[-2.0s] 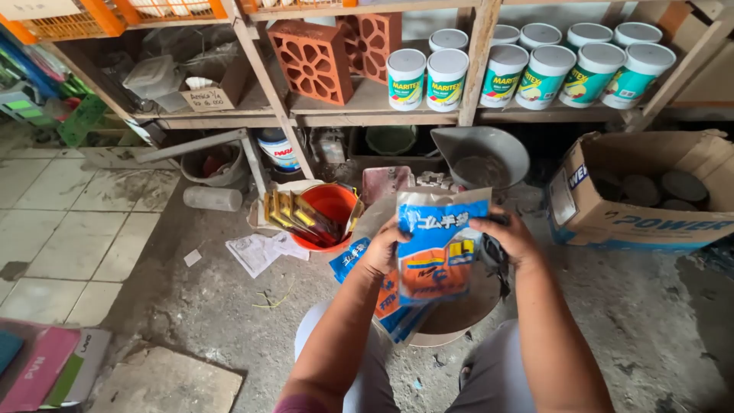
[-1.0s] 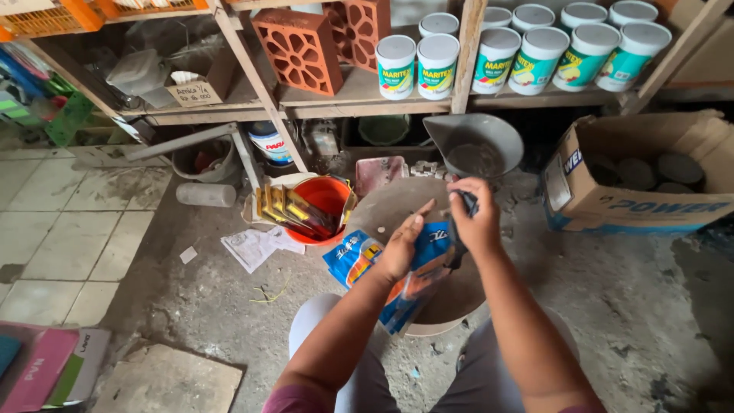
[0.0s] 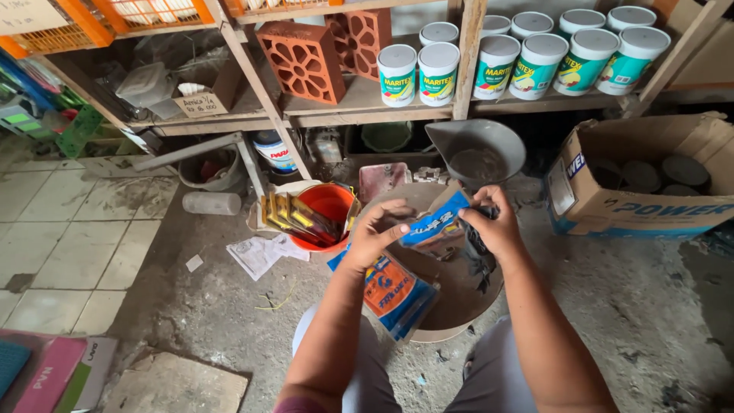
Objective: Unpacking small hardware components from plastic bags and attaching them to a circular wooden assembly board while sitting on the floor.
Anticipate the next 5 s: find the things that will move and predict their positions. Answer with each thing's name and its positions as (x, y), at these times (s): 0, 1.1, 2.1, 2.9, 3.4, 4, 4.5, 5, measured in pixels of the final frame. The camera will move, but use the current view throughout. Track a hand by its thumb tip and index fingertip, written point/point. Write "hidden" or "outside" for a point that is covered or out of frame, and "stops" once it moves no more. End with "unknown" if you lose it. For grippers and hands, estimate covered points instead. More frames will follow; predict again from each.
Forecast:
blue and orange glove packet: (437, 226) (425, 278) (413, 256) (407, 247) (391, 242) (429, 185) (423, 193) (412, 196)
dark gray rag: (481, 247) (444, 224) (451, 231) (432, 241) (462, 260) (464, 237) (422, 254) (473, 224)
left hand: (411, 232)/(403, 199) (428, 248)/(423, 244) (393, 232)/(390, 224) (387, 234)/(384, 230) (354, 222)/(356, 217) (386, 208)/(369, 208) (396, 218)/(426, 220) (387, 209)/(414, 213)
right hand: (462, 212)/(479, 196) (433, 212)/(432, 203) (450, 201)/(453, 193) (437, 212)/(444, 196) (428, 266)/(432, 230) (443, 212)/(460, 210) (402, 228)/(412, 204) (501, 184)/(524, 183)

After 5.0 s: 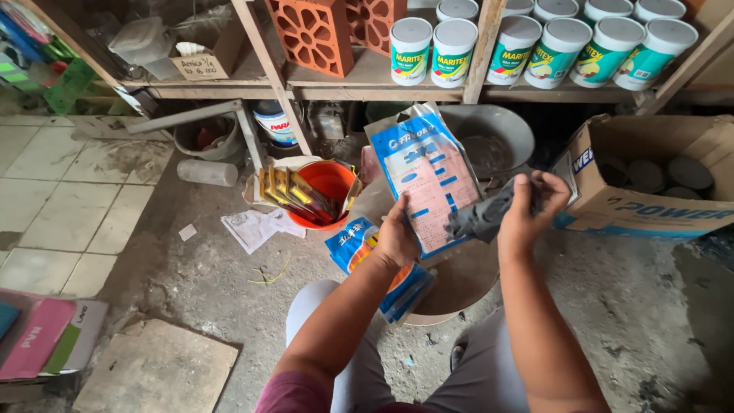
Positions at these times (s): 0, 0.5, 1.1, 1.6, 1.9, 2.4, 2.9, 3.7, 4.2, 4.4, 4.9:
blue and orange glove packet: (424, 181) (415, 174) (422, 183) (424, 172) (420, 181) (413, 180) (436, 183) (462, 213) (472, 263) (473, 260) (465, 239)
dark gray rag: (487, 215) (433, 223) (477, 206) (444, 230) (476, 209) (454, 229) (505, 204) (444, 235) (474, 223) (505, 210) (453, 242)
left hand: (398, 193)/(424, 199) (395, 194)/(423, 199) (398, 194)/(426, 200) (400, 196)/(426, 204) (394, 191)/(424, 198) (387, 192)/(413, 195) (405, 192)/(404, 209) (443, 262)/(444, 215) (447, 273)/(463, 235) (449, 282)/(463, 244) (437, 266)/(444, 224)
right hand: (521, 175)/(546, 176) (426, 216)/(430, 195) (478, 199)/(482, 175) (440, 206)/(436, 193) (483, 197)/(488, 182) (463, 202)/(467, 198) (515, 191)/(531, 180) (436, 218)/(428, 209) (473, 196)/(465, 187) (518, 183)/(514, 174) (451, 215)/(441, 212)

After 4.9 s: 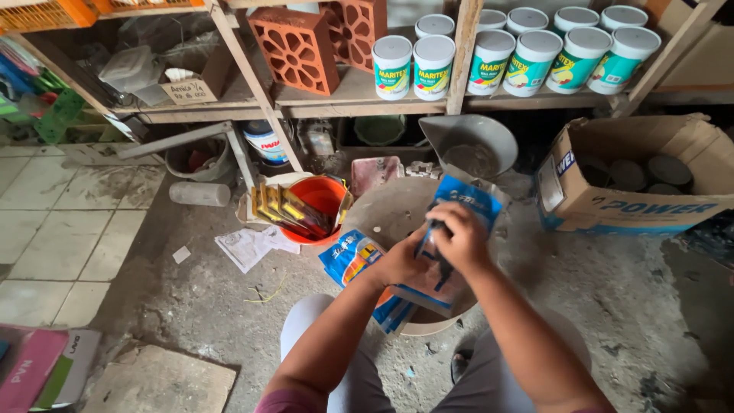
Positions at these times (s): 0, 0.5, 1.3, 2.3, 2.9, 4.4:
blue and orange glove packet: (453, 243) (455, 246) (450, 226) (447, 221) stops
dark gray rag: (440, 247) (442, 249) (456, 231) (532, 206) (467, 225) (488, 215)
left hand: (427, 271)/(433, 230) (434, 279)/(436, 230) (434, 261)/(434, 235) (421, 252)/(428, 219) (424, 259)/(433, 227) (429, 257)/(428, 221)
right hand: (437, 221)/(427, 217) (438, 217)/(429, 213) (468, 195)/(464, 190) (557, 184)/(575, 183) (451, 212)/(481, 173) (511, 185)/(524, 181)

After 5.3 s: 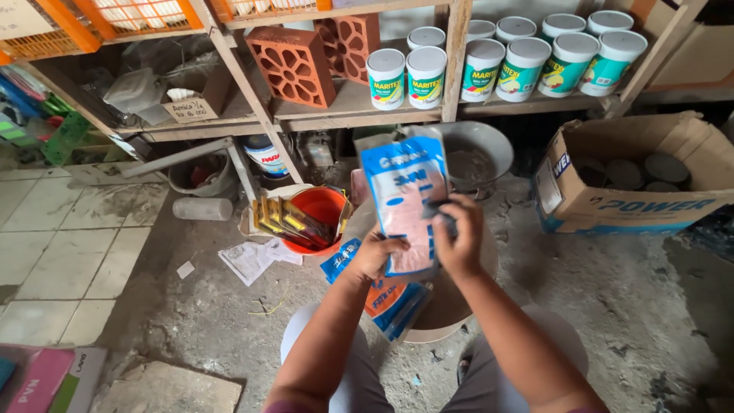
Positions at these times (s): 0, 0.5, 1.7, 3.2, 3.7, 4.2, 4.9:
blue and orange glove packet: (408, 203) (440, 227) (427, 251) (429, 283) (432, 286) (431, 277) (427, 261)
dark gray rag: (440, 216) (482, 218) (503, 221) (457, 229) (525, 216) (462, 232) (547, 210)
left hand: (408, 253)/(403, 228) (418, 262)/(424, 242) (392, 272)/(396, 263) (399, 284)/(413, 271) (394, 287)/(410, 275) (395, 280)/(409, 265) (384, 273)/(391, 264)
right hand: (437, 217)/(441, 210) (468, 204)/(479, 202) (492, 211)/(497, 185) (438, 221)/(452, 222) (549, 185)/(545, 187) (455, 207)/(464, 201) (588, 174)/(576, 185)

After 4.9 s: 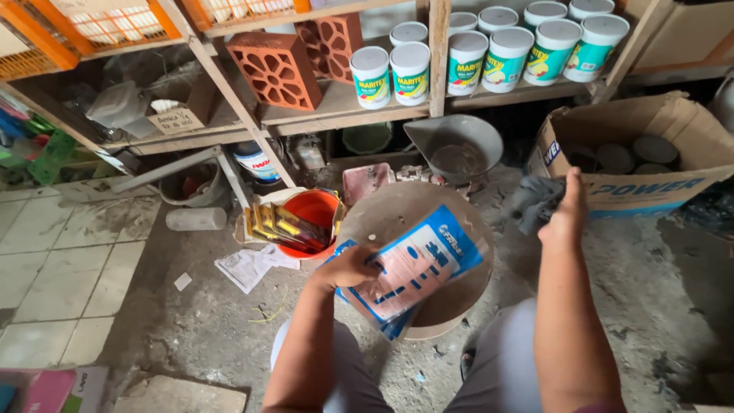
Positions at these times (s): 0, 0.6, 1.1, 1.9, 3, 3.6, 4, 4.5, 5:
blue and orange glove packet: (417, 263) (411, 260) (401, 235) (410, 235) (367, 198) (361, 191) (388, 196) (388, 192) (384, 200)
dark gray rag: (534, 202) (476, 221) (516, 197) (519, 191) (380, 241) (444, 208) (445, 221) (397, 237) (423, 208)
left hand: (376, 278)/(383, 268) (373, 280)/(379, 269) (367, 268)/(373, 251) (374, 271)/(378, 245) (354, 209)/(358, 209) (343, 214)/(341, 203) (373, 216)/(364, 204) (372, 222)/(395, 223) (362, 217)/(388, 220)
right hand: (571, 163)/(561, 174) (448, 232)/(456, 206) (541, 165)/(535, 169) (533, 164)/(539, 170) (365, 280)/(353, 264) (457, 204)/(458, 199) (418, 218)/(424, 206) (371, 263)/(378, 235) (435, 220)/(426, 195)

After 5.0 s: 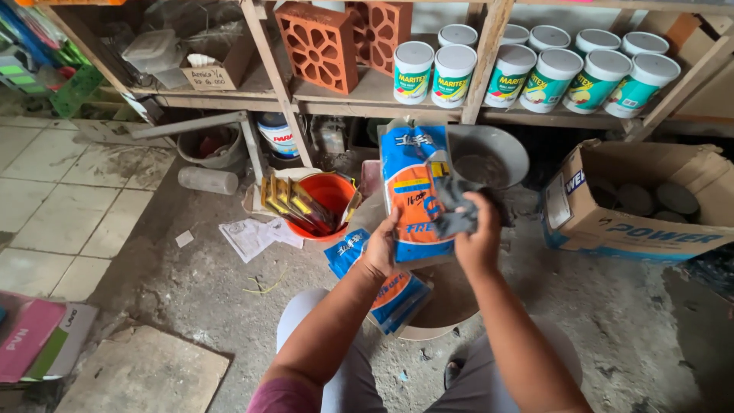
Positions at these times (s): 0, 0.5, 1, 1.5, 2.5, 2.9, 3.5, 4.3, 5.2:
blue and orange glove packet: (417, 193) (451, 211) (447, 222) (442, 266) (448, 262) (434, 262) (435, 270) (433, 271) (425, 263)
dark gray rag: (458, 208) (453, 230) (438, 241) (470, 221) (517, 216) (505, 237) (538, 224) (504, 232) (503, 255)
left hand: (392, 205)/(416, 213) (437, 249)/(434, 210) (433, 245)/(427, 205) (434, 266)/(443, 220) (432, 274)/(446, 240) (423, 268)/(436, 246) (418, 270)/(430, 263) (417, 273)/(428, 267) (405, 271)/(414, 257)
right hand: (466, 221)/(465, 195) (438, 227)/(454, 211) (420, 236)/(427, 219) (466, 203)/(475, 194) (504, 195)/(524, 185) (474, 231)/(485, 213) (527, 202)/(545, 181) (487, 214)/(493, 200) (466, 259)/(470, 212)

